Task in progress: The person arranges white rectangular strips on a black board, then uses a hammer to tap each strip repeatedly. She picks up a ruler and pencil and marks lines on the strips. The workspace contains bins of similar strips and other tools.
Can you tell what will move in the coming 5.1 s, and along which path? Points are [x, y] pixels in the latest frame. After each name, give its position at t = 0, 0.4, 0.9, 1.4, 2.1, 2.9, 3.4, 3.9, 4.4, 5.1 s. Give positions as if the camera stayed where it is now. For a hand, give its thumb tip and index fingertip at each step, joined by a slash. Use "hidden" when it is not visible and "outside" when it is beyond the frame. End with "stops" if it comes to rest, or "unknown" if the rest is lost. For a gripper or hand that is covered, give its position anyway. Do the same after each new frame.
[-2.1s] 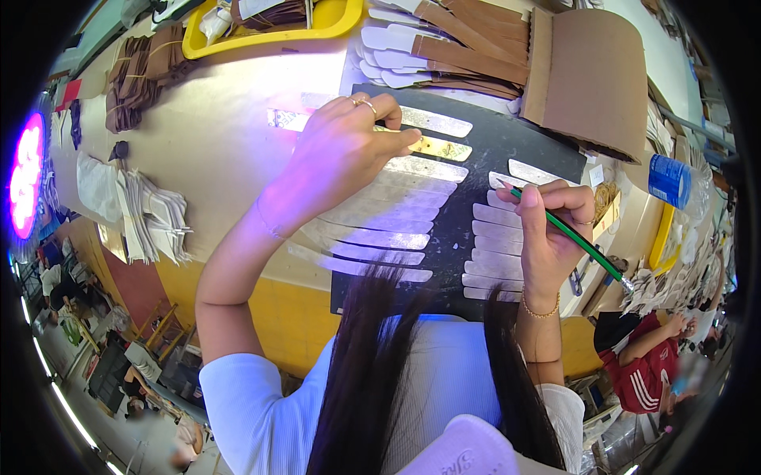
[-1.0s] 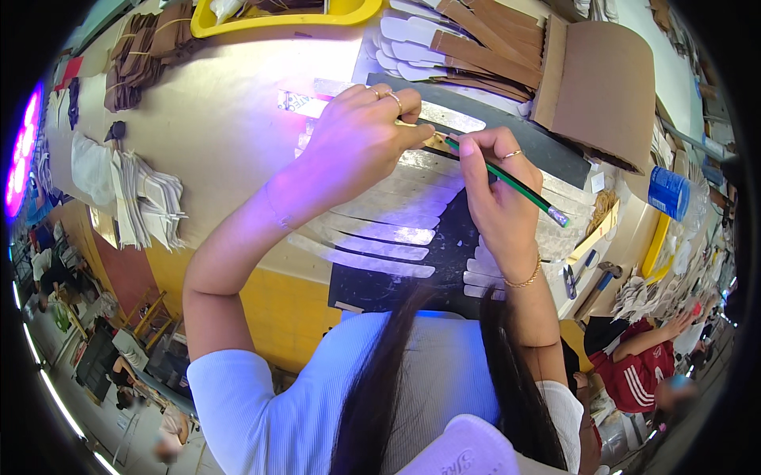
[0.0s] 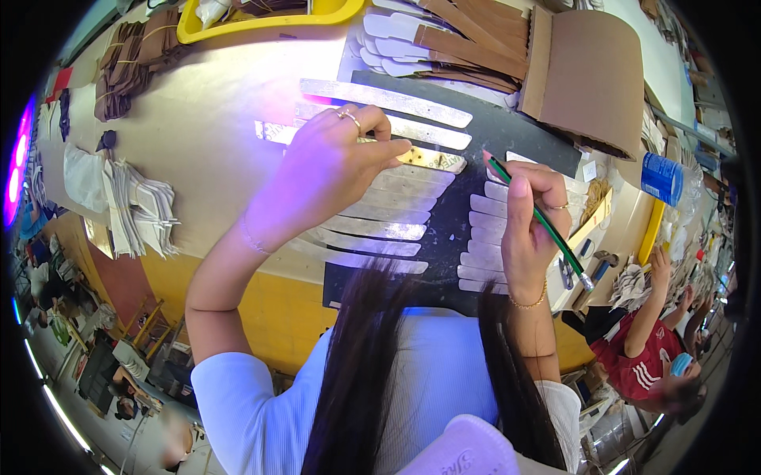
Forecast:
green pencil: [542, 218] [532, 224] [528, 230] [506, 224] [471, 207] [500, 253] [496, 253] [455, 234] [449, 227] [486, 260]
yellow ruler-like template strip: [369, 142] [371, 142] [374, 143] [375, 141] [379, 141] [360, 160] [361, 157] [366, 159] [368, 160] [352, 175]
left hand: [390, 161]/[406, 147] [393, 160]/[411, 148] [400, 160]/[414, 151] [399, 159]/[412, 149] [402, 159]/[411, 151] [385, 181]/[396, 169] [384, 176]/[401, 164] [387, 174]/[404, 166] [389, 174]/[400, 168] [379, 191]/[393, 176]
right hand: [508, 177]/[508, 174] [500, 185]/[498, 183] [494, 191]/[494, 189] [466, 187]/[471, 183] [433, 174]/[443, 171] [468, 217]/[475, 202] [461, 218]/[468, 202] [424, 205]/[424, 186] [421, 198]/[423, 180] [451, 226]/[455, 213]

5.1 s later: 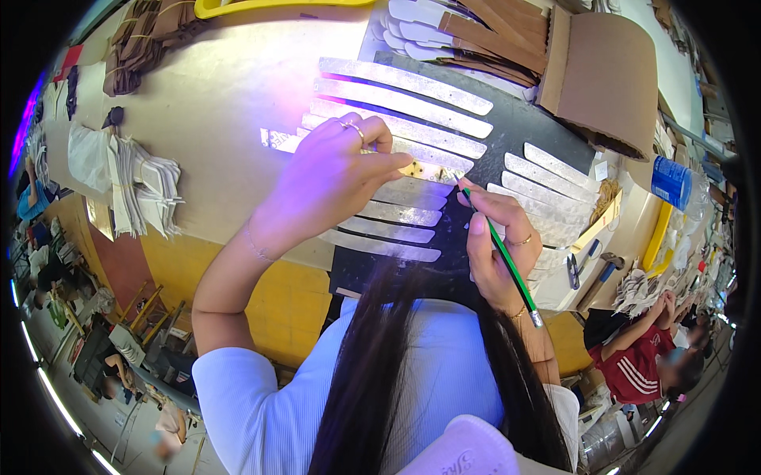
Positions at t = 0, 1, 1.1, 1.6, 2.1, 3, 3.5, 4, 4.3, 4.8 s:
green pencil: [502, 249] [461, 231] [461, 229] [463, 225] [503, 248] [459, 239] [457, 235] [490, 262] stops
yellow ruler-like template strip: [369, 157] [374, 156] [375, 156] [376, 157] [358, 175] [366, 173] [368, 173] [357, 185] stops
left hand: [395, 175]/[410, 160] [393, 170]/[410, 163] [394, 169]/[410, 163] [398, 170]/[408, 163] [384, 191]/[399, 177] [386, 185]/[401, 176] [387, 186]/[400, 177] [381, 202]/[397, 188] stops
right hand: [468, 214]/[472, 201] [431, 198]/[433, 180] [430, 197]/[432, 178] [434, 194]/[436, 176] [469, 216]/[470, 201] [427, 212]/[427, 195] [426, 209]/[426, 190] [458, 226]/[462, 210] [456, 227]/[460, 213] [452, 226]/[454, 211]

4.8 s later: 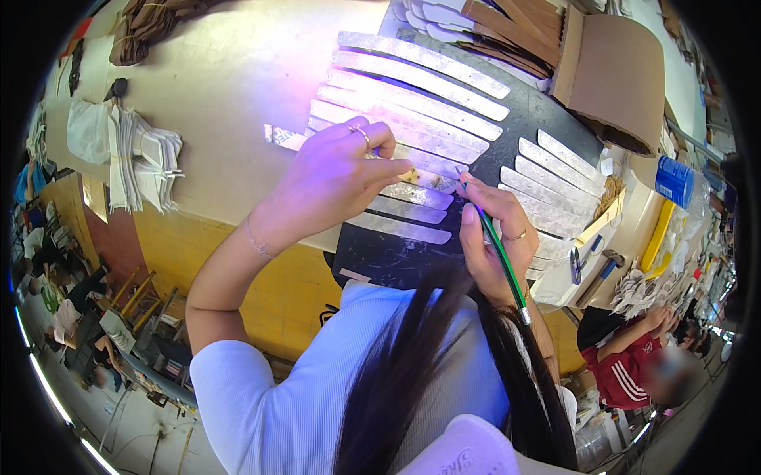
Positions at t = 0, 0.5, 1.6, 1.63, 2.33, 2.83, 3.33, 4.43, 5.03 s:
green pencil: [498, 243] [469, 240] [490, 243] [494, 243] [492, 253] [478, 253] [455, 247] [493, 267] [489, 267]
yellow ruler-like template strip: [371, 162] [373, 161] [369, 163] [364, 163] [362, 178] [364, 178] [367, 179] [359, 194] [357, 194]
left hand: [393, 180]/[408, 168] [391, 178]/[405, 168] [387, 182]/[406, 170] [387, 181]/[404, 167] [381, 196]/[397, 185] [377, 194]/[396, 184] [376, 196]/[397, 187] [385, 213]/[398, 197] [380, 214]/[395, 200]
right hand: [465, 207]/[468, 190] [436, 204]/[435, 188] [448, 205]/[448, 190] [456, 205]/[456, 191] [460, 218]/[461, 204] [441, 221]/[441, 205] [421, 212]/[422, 197] [460, 232]/[461, 217] [456, 234]/[457, 218]

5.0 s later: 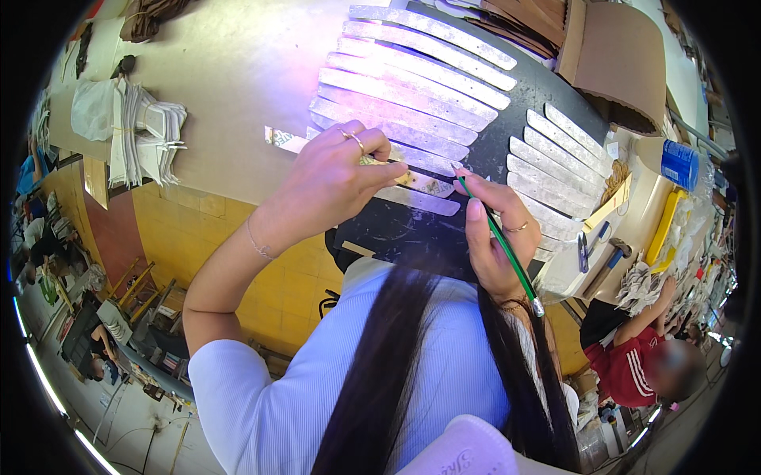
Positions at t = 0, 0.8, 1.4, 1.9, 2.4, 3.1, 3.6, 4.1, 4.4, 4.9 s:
green pencil: [501, 237] [491, 236] [459, 231] [460, 225] [515, 251] [505, 263] [504, 258] [502, 257] [493, 253] [514, 252]
yellow ruler-like template strip: [363, 164] [363, 163] [368, 163] [372, 164] [361, 184] [369, 182] stops
left hand: [387, 184]/[402, 170] [382, 184]/[399, 170] [381, 178]/[395, 173] [383, 179]/[398, 175] [381, 200]/[398, 189] [390, 201]/[401, 191] [390, 201]/[413, 191] stops
right hand: [466, 203]/[467, 185] [457, 201]/[457, 184] [424, 198]/[425, 188] [422, 193]/[425, 186] [478, 207]/[477, 189] [471, 221]/[471, 207] [471, 218]/[469, 204] [467, 217]/[464, 203] [456, 215]/[456, 202] [485, 216]/[487, 201]

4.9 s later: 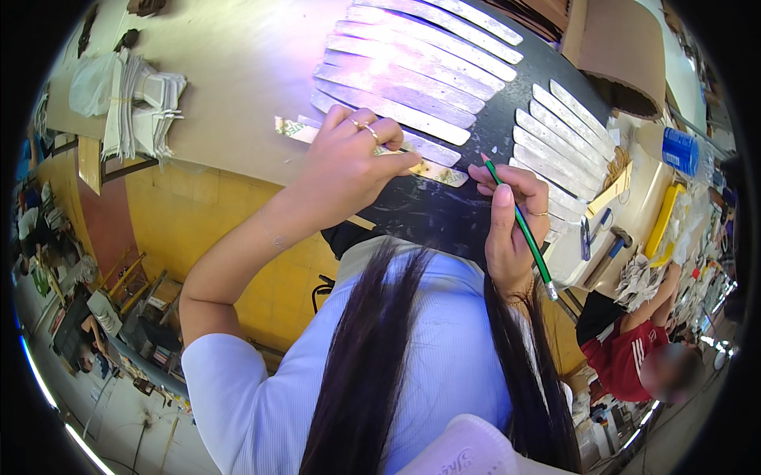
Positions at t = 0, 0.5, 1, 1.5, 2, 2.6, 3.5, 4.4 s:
green pencil: [523, 224] [506, 233] [505, 234] [467, 218] [561, 234] [584, 246] [556, 246] [555, 245]
yellow ruler-like template strip: [375, 152] [371, 152] [371, 153] [376, 152] [391, 157] [570, 179] [525, 226] [524, 225]
left hand: [393, 167]/[411, 160] [394, 168]/[406, 161] [386, 169]/[408, 160] [390, 168]/[409, 161] [399, 170]/[417, 146] [562, 229]/[578, 174] [489, 223]/[504, 210] [486, 222]/[502, 211]
right hand: [492, 186]/[494, 171] [479, 192]/[481, 179] [471, 193]/[476, 180] [432, 187]/[438, 177] [535, 186]/[523, 158] [545, 228]/[573, 199] [533, 244]/[545, 223] [533, 241]/[545, 228]

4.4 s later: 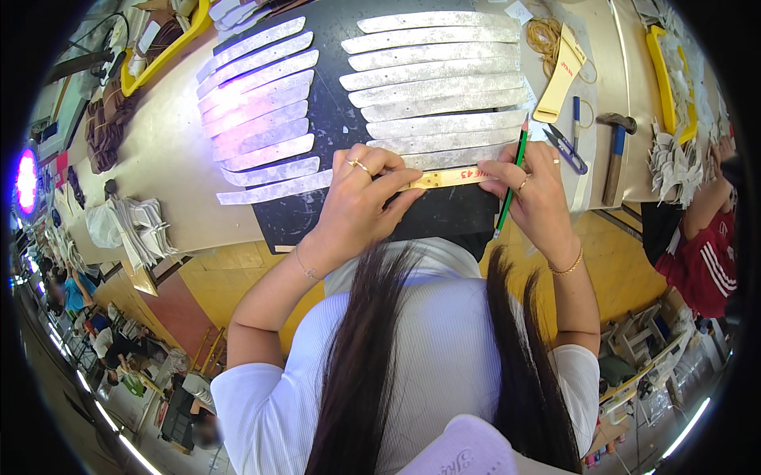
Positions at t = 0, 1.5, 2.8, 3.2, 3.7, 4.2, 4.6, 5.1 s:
green pencil: [514, 179] [477, 240] [503, 249] [493, 242] [471, 229] [485, 228] [496, 232] [494, 229]
yellow ruler-like template strip: [458, 177] hidden [465, 156] [462, 156] [464, 154] [464, 154] [457, 138] [457, 139]
right hand: [485, 187]/[486, 167] [453, 209]/[453, 202] [469, 213]/[470, 211] [463, 205]/[460, 198] [444, 196]/[442, 185] [449, 197]/[446, 190] [463, 192]/[461, 188] [456, 194]/[456, 189]

